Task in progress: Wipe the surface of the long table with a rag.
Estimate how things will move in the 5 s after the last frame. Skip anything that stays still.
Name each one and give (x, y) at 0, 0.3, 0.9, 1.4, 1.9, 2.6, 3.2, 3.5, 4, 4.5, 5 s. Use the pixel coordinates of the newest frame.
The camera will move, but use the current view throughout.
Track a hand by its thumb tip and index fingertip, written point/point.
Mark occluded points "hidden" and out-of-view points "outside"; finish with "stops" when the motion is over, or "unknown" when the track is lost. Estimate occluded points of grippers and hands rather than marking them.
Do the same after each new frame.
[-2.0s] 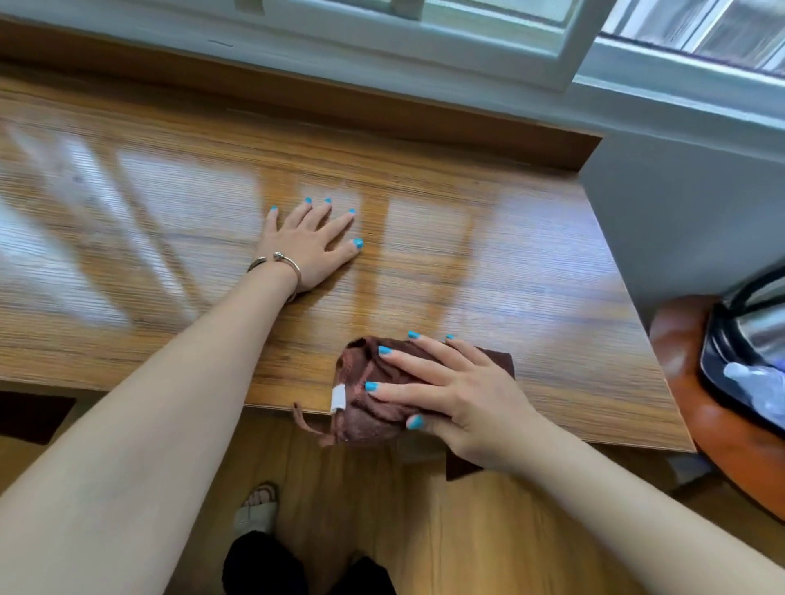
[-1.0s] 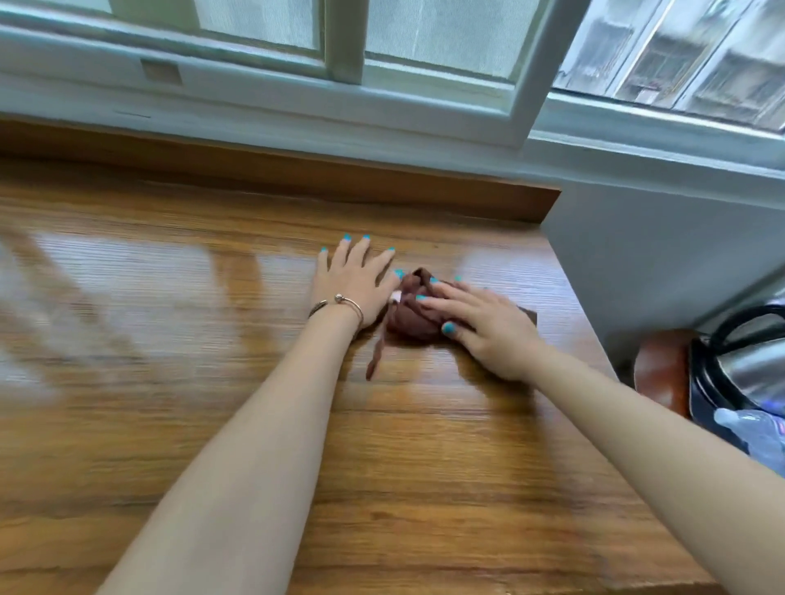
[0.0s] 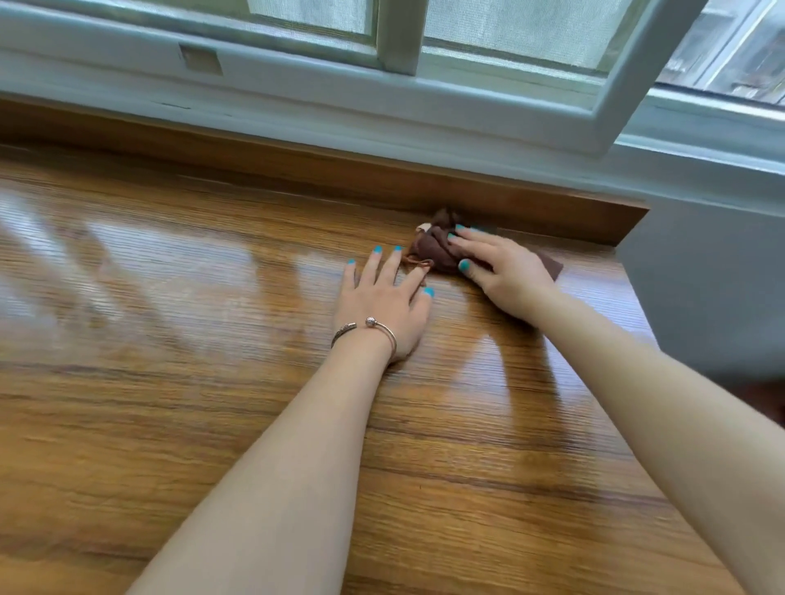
brown rag: (460, 249) (470, 267) (498, 302) (524, 270) (544, 247) (571, 252) (591, 320) (599, 353) (602, 385) outside outside
left hand: (426, 284)/(423, 258) (441, 294)/(420, 265) (465, 313)/(431, 258) (459, 307)/(431, 257) (524, 345)/(484, 288) (537, 358)/(533, 318) (544, 367)/(528, 329) (527, 369)/(510, 341) (537, 429)/(509, 385) (522, 459)/(500, 403) (517, 462)/(504, 401)
right hand: (462, 264)/(449, 238) (477, 283)/(457, 259) (496, 334)/(484, 294) (525, 289)/(510, 261) (558, 258)/(539, 237) (585, 261)/(565, 242) (605, 339)/(583, 309) (609, 376)/(586, 341) (614, 407)/(589, 366) outside outside/(603, 541)

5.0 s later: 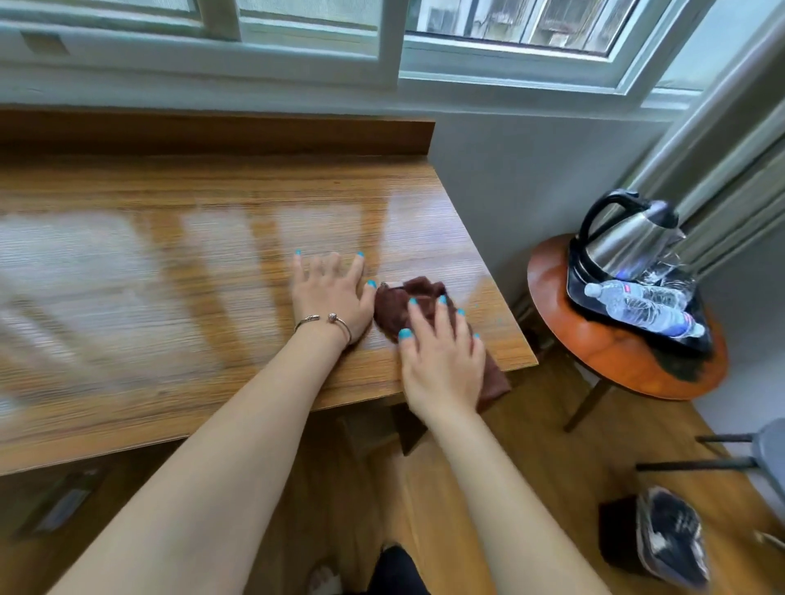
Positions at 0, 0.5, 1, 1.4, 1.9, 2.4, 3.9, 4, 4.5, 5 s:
brown rag: (426, 325) (483, 291) (438, 186) (425, 166) (317, 164) (334, 170) (335, 164) (365, 164) (317, 164) (206, 163)
left hand: (369, 278)/(358, 253) (367, 271)/(362, 248) (353, 203)/(350, 181) (345, 190)/(338, 169) (253, 180)/(262, 163) (259, 186)/(261, 168) (216, 188)/(223, 161) (216, 189)/(223, 162) (187, 196)/(198, 165) (147, 209)/(166, 162)
right hand: (407, 330)/(416, 297) (465, 292)/(478, 268) (428, 188)/(440, 173) (415, 164)/(426, 153) (296, 166)/(310, 150) (324, 176)/(334, 161) (327, 168)/(336, 152) (355, 168)/(370, 157) (311, 170)/(320, 155) (201, 170)/(211, 151)

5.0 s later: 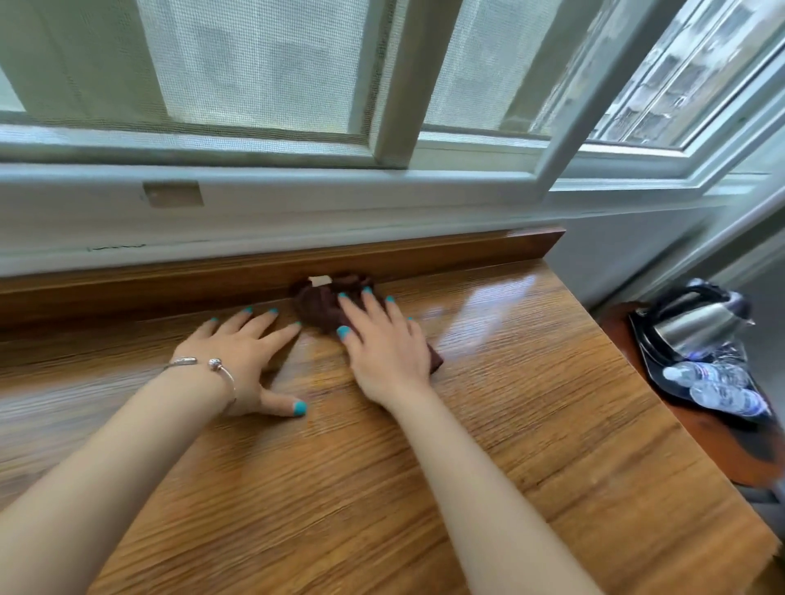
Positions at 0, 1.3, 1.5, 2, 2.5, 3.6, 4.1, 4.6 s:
brown rag: (348, 310) (368, 306) (300, 319) (320, 315) (183, 341) outside outside (57, 377)
left hand: (309, 403)/(299, 314) (191, 449)/(189, 333) (187, 450)/(181, 334) (27, 512)/(62, 362) outside outside outside outside
right hand: (349, 324)/(349, 291) (354, 318)/(363, 291) (277, 330)/(298, 298) (303, 328)/(324, 300) (170, 356)/(182, 313) outside outside (11, 391)/(64, 346)

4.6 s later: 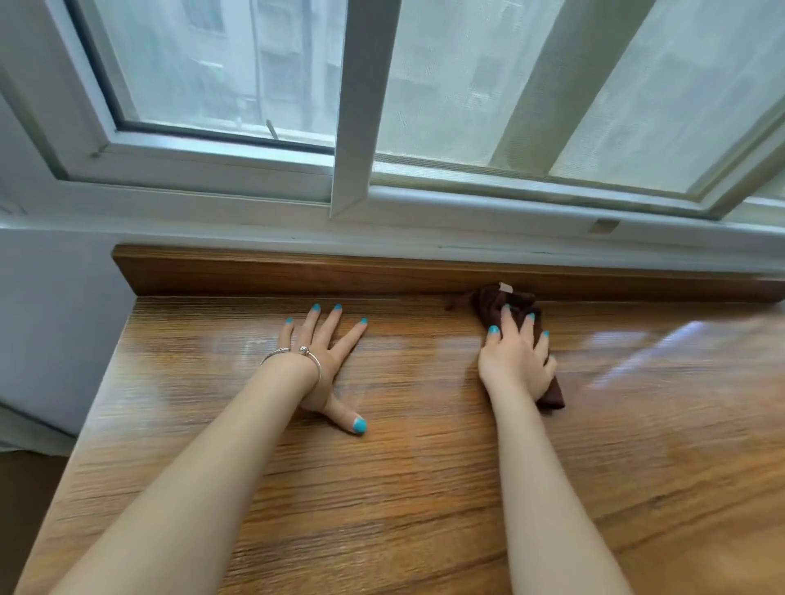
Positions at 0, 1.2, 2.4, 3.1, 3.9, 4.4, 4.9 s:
brown rag: (514, 325) (416, 322) (126, 449) outside outside outside outside
left hand: (363, 431)/(363, 320) (209, 446)/(214, 316) (119, 429)/(163, 369) (158, 524)/(187, 445) (139, 461)/(177, 407) (166, 480)/(184, 404) (154, 463)/(190, 410)
right hand: (496, 328)/(507, 308) (401, 330)/(417, 305) (92, 474)/(88, 428) outside outside outside outside

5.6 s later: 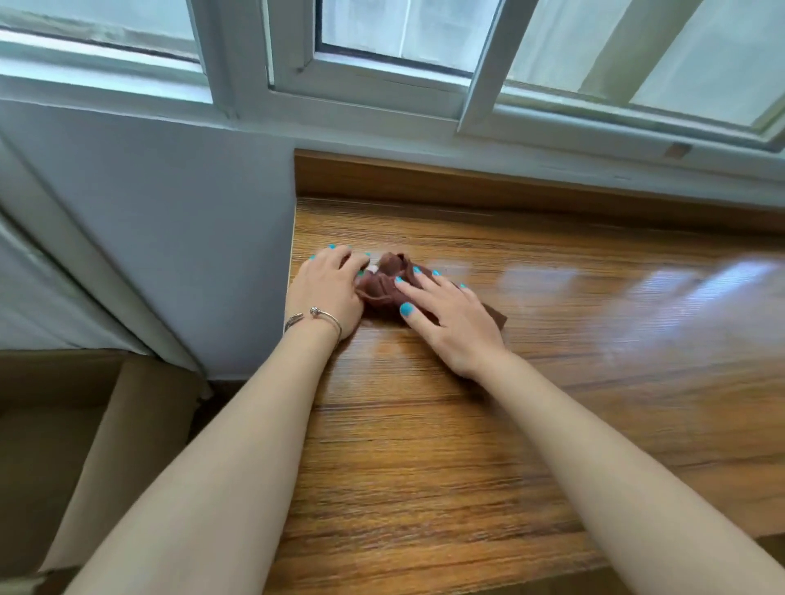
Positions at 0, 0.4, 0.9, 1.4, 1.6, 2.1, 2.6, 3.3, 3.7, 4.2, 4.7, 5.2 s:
brown rag: (407, 292) (453, 299) (510, 354) (501, 305) (542, 381) (500, 363) (507, 419) (565, 431) (592, 373) (568, 305) (592, 256) (613, 287)
left hand: (356, 273)/(363, 252) (396, 272)/(390, 255) (469, 327)/(465, 324) (479, 447)/(444, 324) (465, 457)/(437, 329) (469, 457)/(437, 331) (465, 454)/(438, 333) (492, 403)/(475, 359) (537, 361)/(510, 296) (545, 373)/(508, 299) (614, 404)/(559, 307) (608, 404)/(558, 306)
right hand: (402, 309)/(395, 281) (442, 312)/(437, 279) (500, 386)/(481, 344) (498, 321)/(485, 292) (549, 409)/(518, 371) (503, 378)/(480, 348) (507, 438)/(482, 402) (570, 453)/(539, 419) (598, 387)/(567, 359) (570, 319)/(552, 291) (589, 264)/(580, 244) (613, 296)/(596, 274)

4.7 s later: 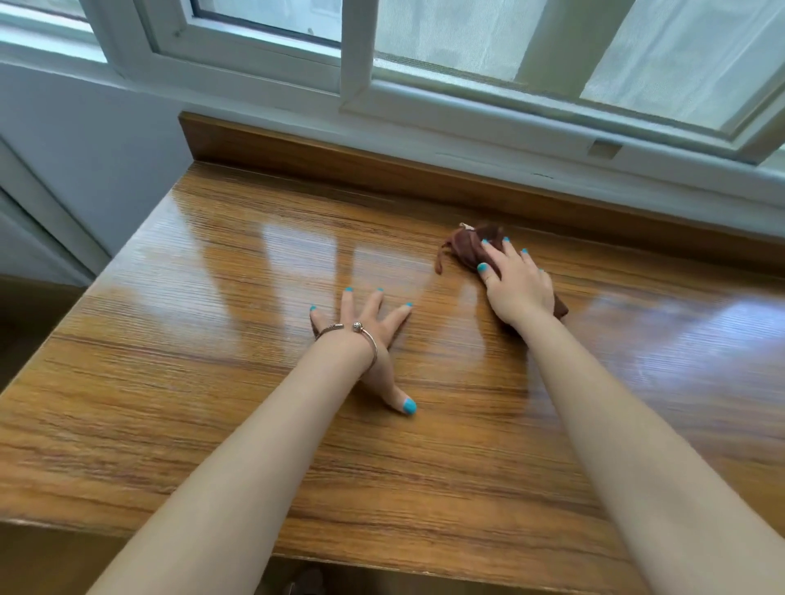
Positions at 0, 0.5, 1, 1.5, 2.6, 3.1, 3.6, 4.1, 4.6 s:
brown rag: (491, 259) (497, 293) (500, 368) (504, 311) (497, 349) (483, 521) (591, 369) (571, 324) (576, 311)
left hand: (415, 410)/(408, 301) (412, 409)/(409, 300) (428, 416)/(411, 304) (416, 347)/(407, 304) (415, 374)/(407, 322) (416, 378)/(410, 349) (418, 377)/(408, 355) (423, 369)/(409, 360) (529, 298)/(519, 280)
right hand: (482, 266)/(484, 245) (492, 303)/(483, 277) (496, 396)/(483, 357) (500, 322)/(499, 297) (499, 366)/(488, 333) (492, 560)/(461, 499) (578, 375)/(585, 346) (562, 327)/(566, 301) (555, 309)/(556, 280)

